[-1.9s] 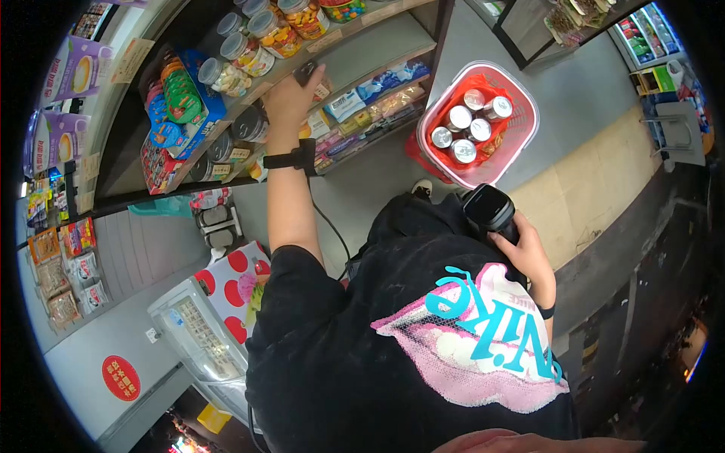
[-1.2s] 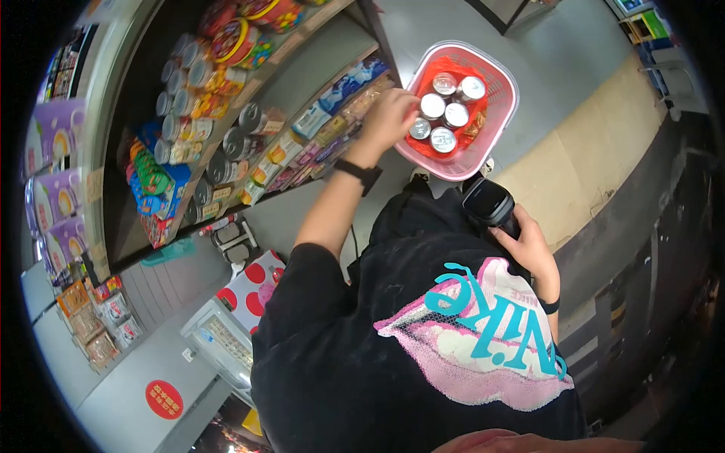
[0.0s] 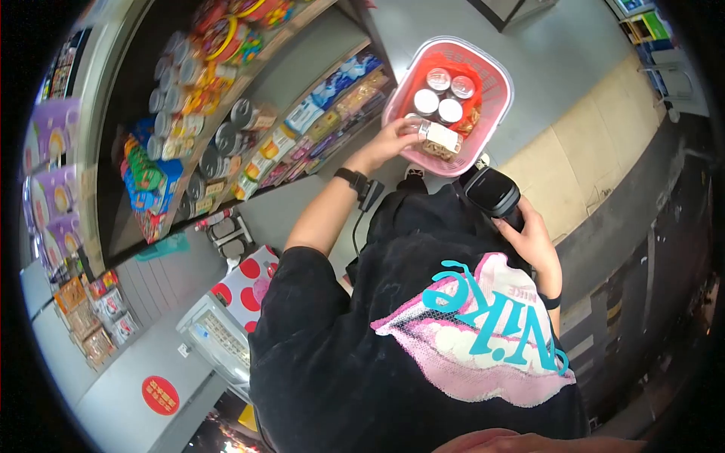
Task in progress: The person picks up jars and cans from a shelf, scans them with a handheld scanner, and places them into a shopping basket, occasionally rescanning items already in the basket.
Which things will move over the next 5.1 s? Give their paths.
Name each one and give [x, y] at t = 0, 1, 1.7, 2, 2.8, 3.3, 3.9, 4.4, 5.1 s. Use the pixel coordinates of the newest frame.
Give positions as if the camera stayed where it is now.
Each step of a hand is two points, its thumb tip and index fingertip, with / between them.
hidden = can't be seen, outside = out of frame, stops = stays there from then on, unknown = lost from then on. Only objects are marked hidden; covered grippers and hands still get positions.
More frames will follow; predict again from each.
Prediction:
black handheld barcode scanner: [494, 196] [441, 225] [441, 223] [441, 221] [448, 213] [449, 213] [454, 213] [456, 210] [471, 197]
clear jar of nuts with cream label: [436, 138] [315, 134] [363, 169] [380, 164] [302, 154] [248, 128] [247, 110] [253, 111] [255, 110]
left hand: [423, 137]/[421, 123] [302, 136]/[290, 119] [339, 151]/[355, 177] [359, 159]/[365, 164] [322, 163]/[289, 137] [266, 124]/[234, 118] [260, 96]/[217, 102] [264, 111]/[243, 97] [253, 93]/[228, 93]
right hand: [497, 221]/[505, 205] [446, 252]/[457, 234] [447, 251]/[456, 229] [447, 251]/[455, 226] [455, 242]/[461, 216] [456, 242]/[464, 219] [460, 241]/[469, 220] [462, 237]/[472, 217] [476, 225]/[483, 202]

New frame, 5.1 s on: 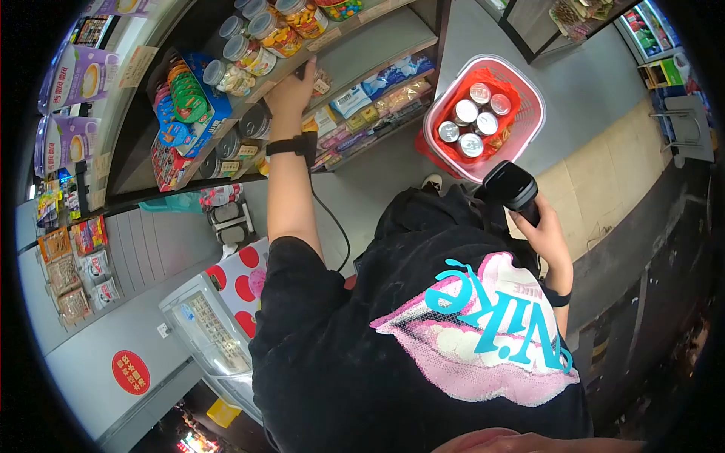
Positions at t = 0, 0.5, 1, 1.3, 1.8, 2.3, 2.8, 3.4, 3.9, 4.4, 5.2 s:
black handheld barcode scanner: [510, 189] [511, 186] [509, 184] [518, 186] [543, 200] [559, 205] [539, 190] [494, 193] [491, 194] [498, 193] [515, 183]
clear jar with yellow label: [449, 133] [449, 133] [449, 133] [449, 133] [445, 129] [441, 127] [445, 127] [442, 156] [434, 157] [391, 78] [344, 59]
left hand: [318, 61]/[287, 58] [335, 67]/[303, 70] [335, 73]/[304, 60] [437, 124]/[441, 114] [457, 124]/[458, 112] [451, 119]/[454, 104] [446, 133]/[432, 117] [431, 165]/[428, 140] [421, 177]/[421, 141] [395, 105]/[375, 65] [351, 69]/[336, 50]
right hand: [513, 214]/[520, 195] [514, 212]/[519, 193] [512, 209]/[518, 191] [521, 210]/[528, 197] [542, 221]/[548, 215] [559, 221]/[566, 217] [541, 211]/[549, 204] [499, 220]/[504, 199] [495, 222]/[502, 199] [502, 221]/[510, 200] [519, 209]/[525, 192]

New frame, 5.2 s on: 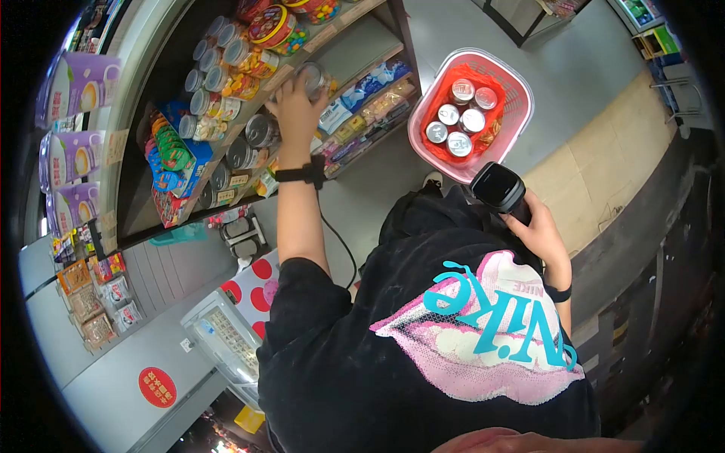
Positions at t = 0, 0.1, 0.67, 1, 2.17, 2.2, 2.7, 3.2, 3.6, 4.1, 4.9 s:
black handheld barcode scanner: [500, 189] [503, 189] [528, 192] [549, 202] [486, 203] [483, 203] [470, 207] [479, 202] [487, 197] [488, 194] [511, 190]
clear jar of dark snacks: [472, 121] [472, 121] [472, 121] [470, 120] [434, 167] [433, 169] [416, 177] [362, 94] [343, 52] [343, 54] [341, 58]
left hand: [322, 90]/[305, 73] [349, 95]/[342, 80] [460, 138]/[463, 125] [461, 131]/[467, 111] [421, 179]/[420, 147] [419, 180]/[418, 148] [404, 185]/[405, 151] [374, 109]/[346, 73] [362, 53]/[327, 51] [360, 61]/[328, 36] [447, 161]/[455, 143]
right hand: [505, 217]/[512, 197] [509, 215]/[515, 196] [531, 216]/[541, 207] [551, 223]/[558, 215] [493, 229]/[500, 211] [490, 230]/[498, 212] [477, 235]/[485, 216] [485, 229]/[494, 209] [493, 226]/[502, 204] [494, 221]/[503, 201] [515, 216]/[524, 204]

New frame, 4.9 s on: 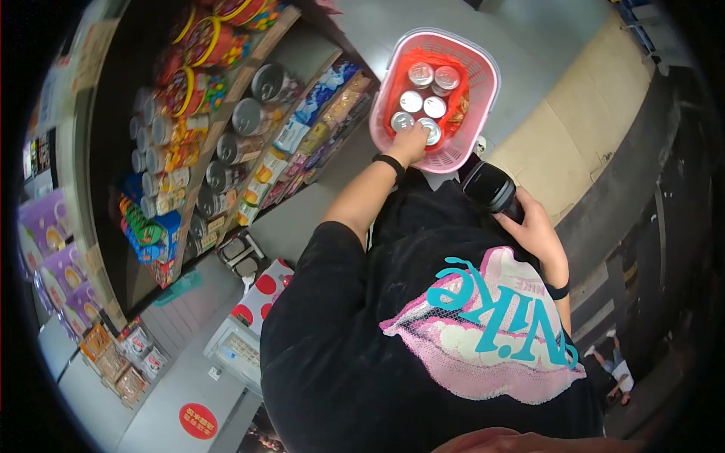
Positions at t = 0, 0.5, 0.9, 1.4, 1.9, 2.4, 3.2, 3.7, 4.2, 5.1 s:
black handheld barcode scanner: [491, 188] [527, 189] [517, 184] [475, 194] [446, 207] [446, 210] [472, 199] [493, 190] [530, 192] [527, 187]
clear jar of dark snacks: [428, 131] [426, 130] [425, 125] [411, 161] [383, 181] [347, 146] [305, 46] [301, 52] stops
clear jar with green label: [445, 79] [445, 79] [445, 79] [445, 79] [445, 79] [445, 79] [445, 79] [445, 79] [445, 79] [431, 104]
left hand: [421, 153]/[426, 132] [427, 138]/[432, 123] [429, 142]/[416, 111] [401, 181]/[407, 152] [376, 197]/[379, 179] [357, 165]/[337, 133] [326, 52]/[282, 28] [415, 116]/[420, 103] [435, 102]/[432, 81] [432, 119]/[418, 91]
right hand: [498, 217]/[507, 200] [530, 212]/[542, 205] [522, 209]/[533, 199] [482, 222]/[491, 205] [458, 238]/[463, 212] [456, 239]/[463, 215] [482, 230]/[489, 207] [501, 219]/[508, 200] [532, 216]/[541, 204] [530, 210]/[537, 200]

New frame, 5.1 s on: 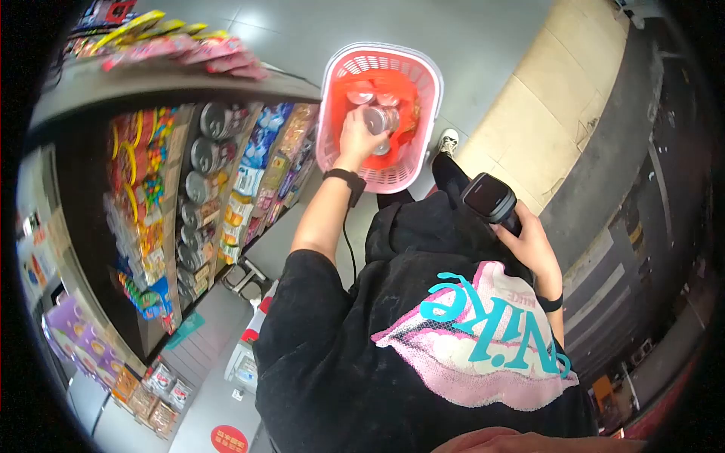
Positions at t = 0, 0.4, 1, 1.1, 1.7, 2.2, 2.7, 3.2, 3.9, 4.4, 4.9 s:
black handheld barcode scanner: [491, 200] [444, 217] [400, 251] [399, 253] [402, 252] [400, 246] [403, 243] [401, 243] [400, 245] [403, 245] [406, 244]
clear jar with green label: [381, 119] [356, 172] [334, 227] [331, 227] [241, 204] [251, 206] [261, 209] [264, 210] [266, 208] [268, 205] [291, 210]
left hand: [386, 133]/[367, 106] [364, 192]/[339, 158] [343, 239]/[318, 205] [342, 237]/[315, 205] [262, 208]/[215, 194] [249, 214]/[228, 191] [261, 213]/[239, 192] [264, 215]/[245, 192] [267, 212]/[243, 192] [268, 209]/[245, 191] [295, 215]/[265, 187]
right hand: [495, 226]/[504, 212] [456, 244]/[464, 223] [418, 277]/[419, 252] [416, 281]/[419, 256] [418, 279]/[425, 258] [417, 273]/[423, 250] [418, 269]/[424, 246] [417, 269]/[424, 248] [416, 272]/[420, 250] [418, 271]/[424, 249] [420, 270]/[429, 249]

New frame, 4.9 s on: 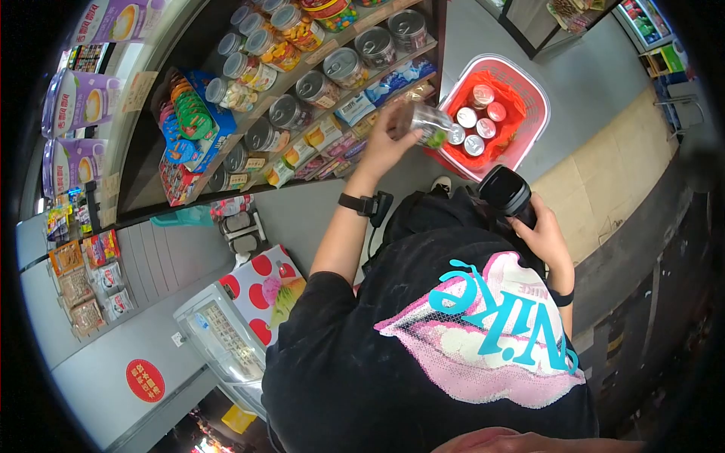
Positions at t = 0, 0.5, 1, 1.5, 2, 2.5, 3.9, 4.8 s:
black handheld barcode scanner: [506, 194] [510, 194] [531, 208] [532, 202] [512, 192] [510, 191] hidden [520, 184]
clear jar with green label: [425, 125] [457, 148] [454, 137] [457, 145] stops
clear jar with dark contents and silver lid: [289, 113] [289, 113] [289, 113] [289, 113] [290, 112] [303, 122] [419, 25] [418, 25]
left hand: [421, 133]/[403, 101] [456, 166]/[457, 127] [457, 154]/[449, 128] [447, 137]/[449, 127] [302, 117]/[267, 101] [319, 128]/[288, 116] [433, 38]/[397, 11] [450, 73]/[454, 52]
right hand: [511, 220]/[521, 205] [516, 219]/[526, 206] [530, 233]/[542, 225] [533, 227]/[543, 218] [517, 215]/[527, 201] [514, 215]/[524, 201] unknown

